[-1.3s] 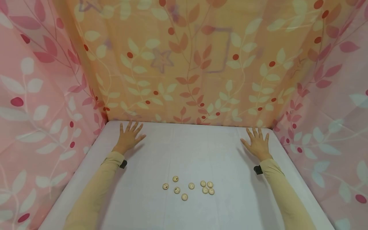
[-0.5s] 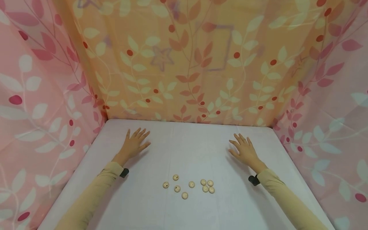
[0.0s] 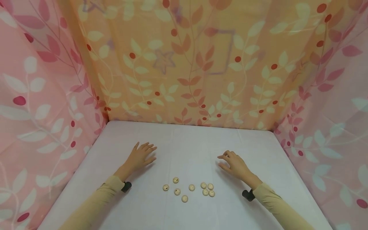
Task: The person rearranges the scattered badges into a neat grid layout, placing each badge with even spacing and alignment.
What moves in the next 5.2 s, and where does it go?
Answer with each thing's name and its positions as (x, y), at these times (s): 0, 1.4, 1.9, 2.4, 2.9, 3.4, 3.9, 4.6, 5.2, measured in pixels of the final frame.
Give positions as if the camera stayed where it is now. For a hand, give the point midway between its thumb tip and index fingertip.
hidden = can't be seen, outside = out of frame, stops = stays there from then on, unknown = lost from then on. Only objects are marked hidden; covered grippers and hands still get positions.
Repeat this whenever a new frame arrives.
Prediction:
round cream badge: (210, 186) (210, 186) (210, 186) (210, 185) (211, 179) (214, 169) (217, 161) (218, 153) (218, 150)
left hand: (154, 154) (164, 188) stops
right hand: (218, 163) (208, 188) (209, 188) (209, 188) (211, 181) (214, 171) (216, 162) (218, 154) (218, 151)

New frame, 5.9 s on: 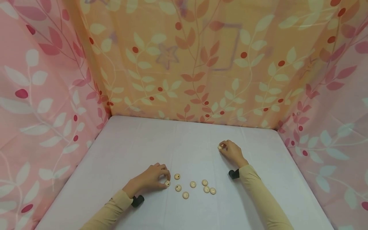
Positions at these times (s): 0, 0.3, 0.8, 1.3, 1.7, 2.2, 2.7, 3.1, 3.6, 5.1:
round cream badge: (213, 190) (213, 190) (213, 190) (213, 190) (213, 190) (213, 190) (213, 192) (213, 192) (214, 191) (226, 175)
right hand: (220, 148) (220, 149) (218, 154) (212, 166) (212, 177) (211, 189) (210, 196) (211, 196) (212, 195) (224, 177)

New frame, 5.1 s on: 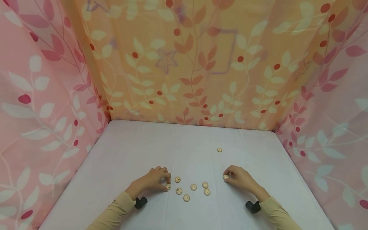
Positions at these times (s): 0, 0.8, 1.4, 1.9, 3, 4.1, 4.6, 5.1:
round cream badge: (226, 176) (233, 168) (234, 160) (232, 154) (231, 150) stops
right hand: (224, 179) (232, 170) (233, 161) (232, 156) (231, 151) (231, 151) (231, 153) (226, 157)

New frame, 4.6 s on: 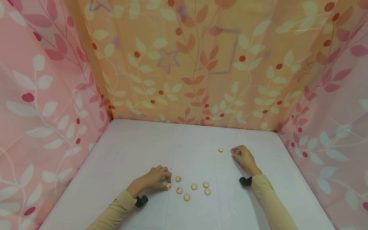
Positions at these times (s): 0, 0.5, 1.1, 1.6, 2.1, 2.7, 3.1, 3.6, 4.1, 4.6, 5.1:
round cream badge: (206, 184) (206, 184) (206, 184) (206, 184) (206, 184) (206, 184) (206, 183) (206, 182) (209, 179) (214, 176) (220, 171)
right hand: (233, 153) (227, 157) (215, 164) (206, 175) (204, 183) (202, 185) (203, 185) (205, 184) (209, 182) (214, 179) (220, 174)

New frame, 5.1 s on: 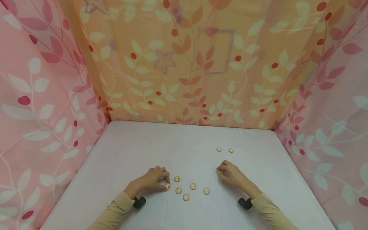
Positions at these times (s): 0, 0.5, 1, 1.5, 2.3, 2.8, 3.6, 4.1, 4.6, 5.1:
round cream badge: (219, 171) (225, 167) (233, 164) (238, 161) (241, 155) stops
right hand: (218, 173) (224, 170) (232, 165) (237, 162) (240, 155) (241, 152) (242, 151) (240, 153) (234, 155) (225, 161)

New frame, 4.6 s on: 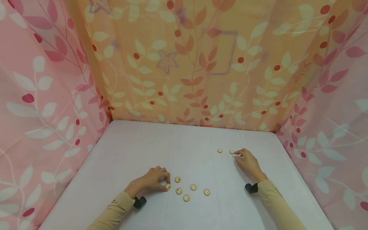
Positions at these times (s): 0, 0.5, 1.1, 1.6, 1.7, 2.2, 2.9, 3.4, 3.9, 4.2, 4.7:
round cream badge: (206, 192) (206, 192) (206, 192) (206, 192) (206, 192) (206, 192) (206, 192) (206, 192) (207, 188) (210, 181) (215, 174)
right hand: (235, 157) (226, 162) (214, 169) (208, 179) (207, 180) (205, 188) (206, 193) (207, 195) (208, 191) (211, 184) (215, 176)

